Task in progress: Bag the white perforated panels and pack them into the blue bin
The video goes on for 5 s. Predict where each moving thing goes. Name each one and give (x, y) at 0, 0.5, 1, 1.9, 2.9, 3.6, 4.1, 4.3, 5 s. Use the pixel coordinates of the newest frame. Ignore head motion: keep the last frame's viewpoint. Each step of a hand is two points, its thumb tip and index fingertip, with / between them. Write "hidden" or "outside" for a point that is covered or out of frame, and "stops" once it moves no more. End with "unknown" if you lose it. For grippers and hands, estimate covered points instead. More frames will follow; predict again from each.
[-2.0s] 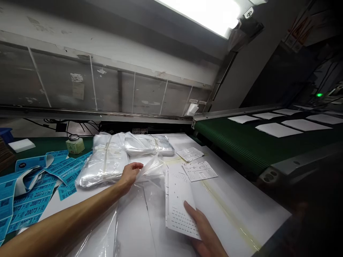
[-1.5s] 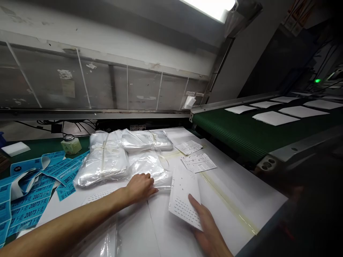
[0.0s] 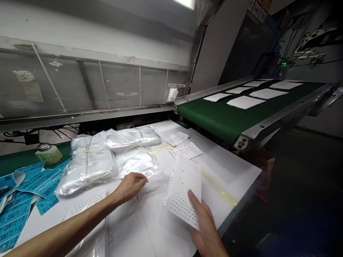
white perforated panel pair: (183, 191) (158, 164) (132, 171) (149, 183) hidden (154, 222) (162, 219) (165, 214) (167, 211)
clear plastic bag: (147, 190) (135, 184) (92, 136) (138, 206) (139, 201) (156, 199) (160, 199) (169, 195) (171, 201)
left hand: (147, 179)/(148, 184) (134, 166)/(132, 169) (62, 119)/(63, 118) (143, 204)/(147, 208) (139, 178)/(137, 190) (137, 195)/(149, 197) (150, 219)/(157, 196) (152, 209)/(156, 188) (157, 214)/(160, 203)
right hand: (190, 189)/(185, 187) (162, 162)/(161, 165) (139, 168)/(140, 167) (155, 209)/(152, 202) unknown

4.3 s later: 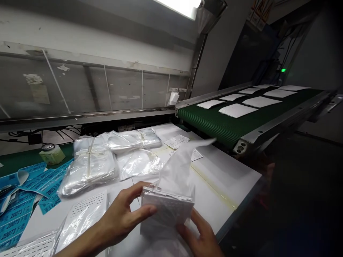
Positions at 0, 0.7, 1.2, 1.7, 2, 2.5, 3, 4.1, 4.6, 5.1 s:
white perforated panel pair: (166, 214) (168, 212) (168, 215) (139, 231) (120, 220) (62, 255) hidden hidden outside outside
clear plastic bag: (170, 196) (171, 203) (168, 218) (140, 230) (123, 222) (64, 254) hidden hidden outside outside
white ribbed perforated panel: (210, 104) (210, 104) (210, 104) (210, 104) (210, 104) (210, 104) (210, 104) (195, 105) (141, 210) (130, 224)
white perforated panel: (237, 110) (237, 110) (237, 110) (237, 110) (237, 110) (237, 110) (237, 110) (245, 93) (148, 216) (133, 229)
left hand: (153, 210)/(157, 190) (158, 216)/(160, 205) (162, 217)/(167, 199) (140, 181)/(144, 187) (119, 182)/(124, 190) (71, 215)/(65, 194) (150, 159)/(151, 156) (180, 97)/(179, 106) (142, 161)/(146, 173) (138, 187)/(142, 196)
right hand: (181, 220)/(176, 207) (176, 228)/(180, 207) (167, 242)/(170, 221) (151, 247)/(149, 234) (145, 222)/(145, 219) (94, 249)/(100, 217) (194, 158)/(192, 154) (246, 92)/(241, 100) (187, 210)/(183, 204) (177, 227)/(169, 211)

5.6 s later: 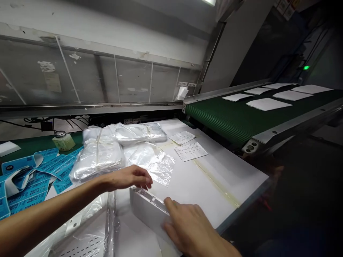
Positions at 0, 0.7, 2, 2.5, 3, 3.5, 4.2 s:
white ribbed perforated panel: (153, 211) hidden (156, 193) (161, 193) (164, 192) (151, 171) (153, 189)
white perforated panel: (150, 216) hidden (153, 192) (159, 193) (158, 194) (147, 173) (151, 190)
clear plastic bag: (153, 163) (157, 160) (152, 192) (150, 180) (151, 172) (154, 165) (153, 178)
left hand: (151, 180)/(153, 188) (158, 168)/(159, 171) (151, 182)/(149, 186) (142, 180)/(141, 175) (149, 153)/(149, 162) (149, 160)/(151, 164) (138, 166)/(141, 157)

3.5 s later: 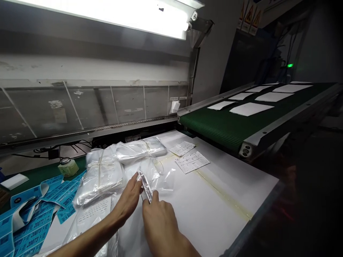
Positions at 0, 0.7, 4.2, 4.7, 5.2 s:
white ribbed perforated panel: (147, 188) (147, 207) (169, 238) (157, 241) (90, 253)
white perforated panel: (144, 191) (147, 209) (169, 240) (157, 241) (90, 253)
clear plastic bag: (150, 182) (148, 196) (166, 235) (150, 245) (82, 254)
left hand: (144, 177)/(147, 181) (133, 185)/(137, 175) (160, 243)/(154, 228) (140, 232)/(152, 227) (77, 238)/(84, 208)
right hand: (153, 215)/(147, 210) (154, 212)/(167, 190) outside/(173, 233) unknown

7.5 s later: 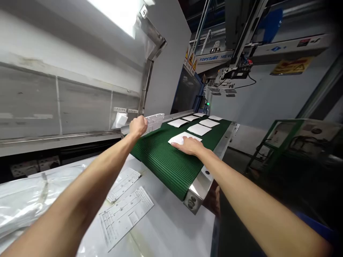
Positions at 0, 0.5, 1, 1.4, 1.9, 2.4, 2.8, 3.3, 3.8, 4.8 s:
white ribbed perforated panel: (150, 124) outside hidden hidden hidden hidden hidden hidden hidden hidden
white perforated panel: (183, 139) (163, 183) hidden hidden hidden hidden hidden hidden hidden hidden
left hand: (147, 121)/(145, 122) outside unknown

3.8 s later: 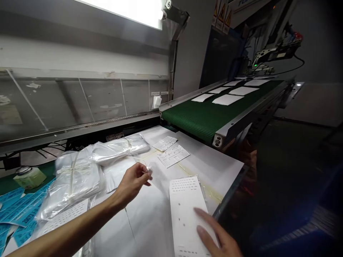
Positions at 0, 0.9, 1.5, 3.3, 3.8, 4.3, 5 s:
white ribbed perforated panel: (189, 218) (144, 207) (148, 210) hidden hidden (149, 233) (152, 215)
white perforated panel: (190, 218) (140, 208) (145, 211) hidden hidden (149, 233) (152, 217)
clear plastic bag: (150, 196) (141, 234) (144, 238) (151, 217) (150, 220) (150, 215) (157, 203)
left hand: (152, 172)/(150, 174) (129, 226)/(133, 238) (134, 247)/outside (121, 215)/(128, 204) (120, 216)/(123, 214) (125, 216)/(126, 205) (137, 210)/(134, 190)
right hand: (195, 221)/(191, 212) (138, 249)/(141, 232) (152, 240)/(151, 229) unknown

